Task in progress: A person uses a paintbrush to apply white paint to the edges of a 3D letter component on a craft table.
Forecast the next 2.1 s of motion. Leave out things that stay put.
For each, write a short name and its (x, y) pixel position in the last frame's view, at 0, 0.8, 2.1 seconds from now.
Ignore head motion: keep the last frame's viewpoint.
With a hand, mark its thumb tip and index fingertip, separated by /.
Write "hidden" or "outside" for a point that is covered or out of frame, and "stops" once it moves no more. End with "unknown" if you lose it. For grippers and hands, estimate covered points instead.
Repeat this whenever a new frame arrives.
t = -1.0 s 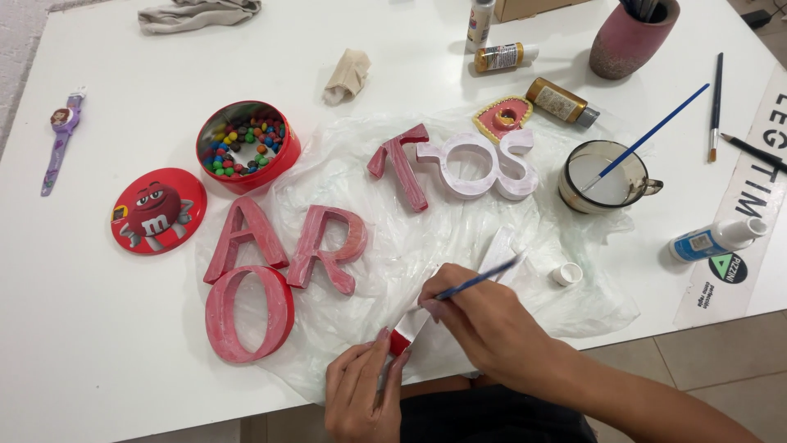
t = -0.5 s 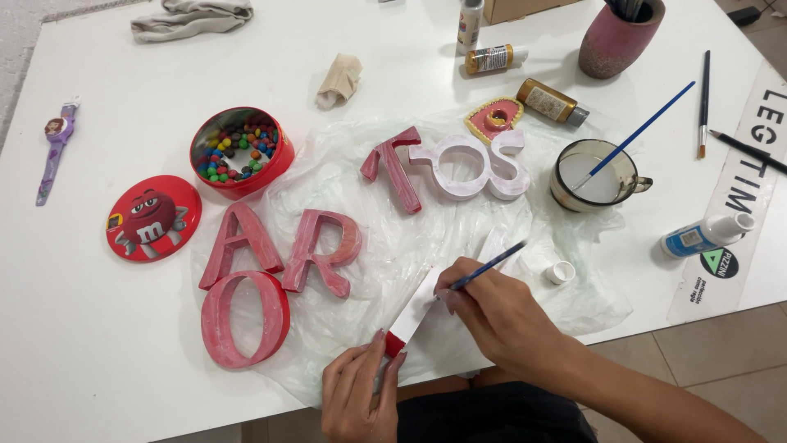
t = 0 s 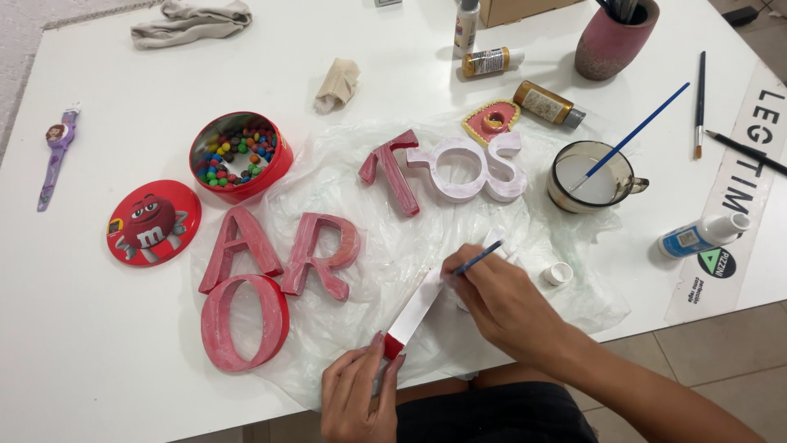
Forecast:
blue-handled paintbrush: (473, 261) (457, 237) (496, 246)
right hand: (454, 273)/(449, 273) (433, 263)/(430, 264) (455, 280)/(445, 288)

